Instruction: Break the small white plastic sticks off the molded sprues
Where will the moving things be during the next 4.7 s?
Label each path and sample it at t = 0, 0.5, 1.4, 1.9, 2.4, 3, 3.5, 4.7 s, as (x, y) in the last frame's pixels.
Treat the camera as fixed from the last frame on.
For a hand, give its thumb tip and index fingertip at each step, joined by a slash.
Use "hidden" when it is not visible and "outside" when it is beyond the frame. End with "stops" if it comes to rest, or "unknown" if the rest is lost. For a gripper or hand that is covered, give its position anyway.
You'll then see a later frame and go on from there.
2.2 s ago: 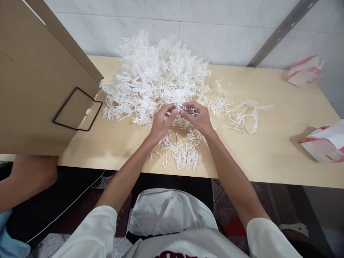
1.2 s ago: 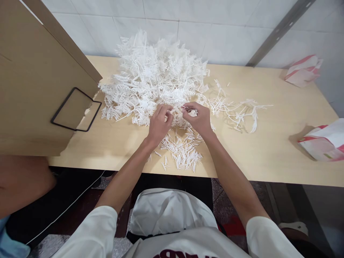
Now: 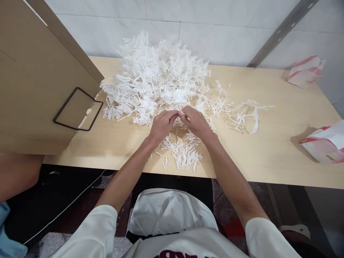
white plastic sprue strip: (180, 114) (181, 118) (182, 118) (174, 108) (203, 89) hidden hidden hidden
white plastic sprue with a cluster of sticks: hidden hidden hidden hidden hidden (187, 121) (187, 119) (180, 117)
left hand: (175, 115)/(180, 114) (168, 113)/(171, 116) (176, 114)/(178, 112) (172, 113)/(182, 111) (181, 123)/(194, 115) (173, 107)/(176, 110) (186, 120)/(182, 123) (182, 113)/(179, 112)
right hand: (179, 113)/(183, 120) (179, 117)/(182, 121) (187, 122)/(184, 127) (193, 99)/(179, 102) (198, 95)/(206, 81) (199, 109)/(202, 119) (186, 109)/(188, 107) (182, 109)/(182, 109)

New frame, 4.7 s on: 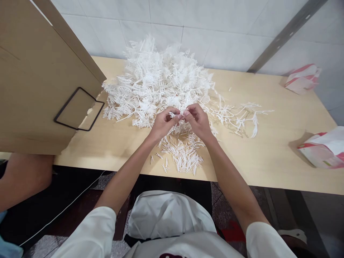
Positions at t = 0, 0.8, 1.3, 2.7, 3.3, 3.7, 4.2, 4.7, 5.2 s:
left hand: (183, 116)/(180, 115) (182, 113)/(179, 116) (184, 117)/(179, 120) (178, 111)/(178, 108) (185, 117)/(179, 117) (183, 114)/(179, 112) (178, 111)/(175, 113) (173, 106)/(170, 107) (178, 111)/(174, 116)
right hand: (184, 112)/(184, 112) (191, 104)/(186, 108) (182, 115)/(184, 123) (191, 104)/(190, 119) (185, 111)/(184, 117) (183, 113)/(183, 120) (177, 118)/(182, 124) (189, 108)/(185, 109) (178, 118)/(178, 121)

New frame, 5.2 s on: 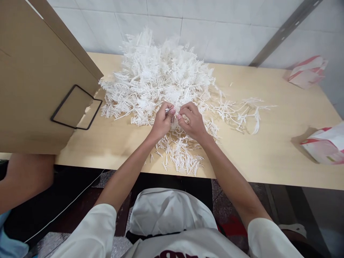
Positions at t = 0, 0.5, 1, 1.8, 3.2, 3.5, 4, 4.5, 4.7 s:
white plastic sprue with a cluster of sticks: (176, 120) (175, 114) (174, 119) (178, 116) (179, 116) (185, 117) (179, 120) (180, 118) (179, 117)
left hand: (177, 108)/(174, 113) (169, 101)/(166, 104) (177, 107)/(174, 111) (184, 114)/(175, 107) (184, 112)/(180, 114) (186, 116)/(182, 118) (180, 116)/(180, 118) (182, 112)/(179, 110) (178, 114)/(179, 112)
right hand: (178, 115)/(177, 118) (187, 110)/(181, 111) (175, 114)/(178, 118) (181, 110)/(180, 107) (181, 109)/(179, 108) (197, 99)/(192, 101) (178, 112)/(181, 112) (184, 106)/(183, 111) (181, 109)/(180, 111)

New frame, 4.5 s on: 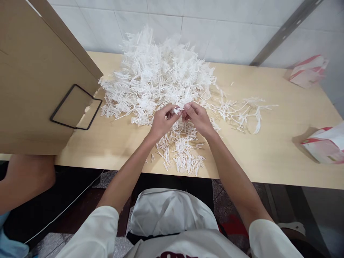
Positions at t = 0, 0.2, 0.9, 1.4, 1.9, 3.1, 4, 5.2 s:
right hand: (185, 105)/(184, 111) (182, 109)/(181, 111) (186, 104)/(184, 111) (202, 95)/(197, 103) (184, 104)/(180, 106) (193, 99)/(191, 105) (180, 108)/(182, 110) (187, 107)/(188, 103)

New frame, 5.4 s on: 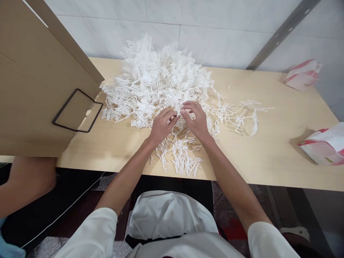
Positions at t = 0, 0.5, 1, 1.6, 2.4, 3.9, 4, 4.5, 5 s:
left hand: (179, 116)/(178, 117) (179, 117)/(179, 117) (175, 117)/(177, 119) (178, 117)/(178, 119) (177, 114)/(177, 115) (179, 114)/(172, 106) (178, 114)/(171, 105) (179, 117)/(171, 111) (182, 116)/(173, 109)
right hand: (182, 111)/(181, 110) (181, 115)/(180, 116) (189, 112)/(188, 113) (179, 115)/(181, 120) (186, 108)/(186, 116) (178, 115)/(176, 113) (179, 114)/(177, 113) (177, 117)/(175, 118) (177, 116)/(179, 117)

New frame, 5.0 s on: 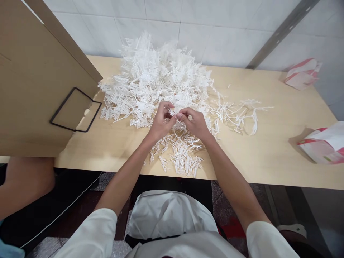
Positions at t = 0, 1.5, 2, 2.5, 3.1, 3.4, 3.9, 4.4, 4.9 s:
white plastic sprue with a cluster of sticks: (176, 118) (178, 119) (178, 121) (179, 119) (181, 123) (181, 122) (181, 121) (178, 117) (177, 121)
left hand: (181, 116)/(173, 108) (178, 111)/(176, 113) (181, 116)/(177, 117) (179, 112)/(176, 113) (183, 116)/(180, 118) (183, 117)/(181, 118) (183, 116)/(180, 117) (177, 111)/(174, 112) (180, 113)/(175, 115)
right hand: (177, 115)/(178, 116) (178, 114)/(178, 112) (178, 114)/(177, 114) (183, 109)/(180, 109) (178, 112)/(181, 119) (181, 111)/(182, 120) (181, 112)/(181, 120) (186, 106)/(182, 108) (178, 115)/(178, 121)

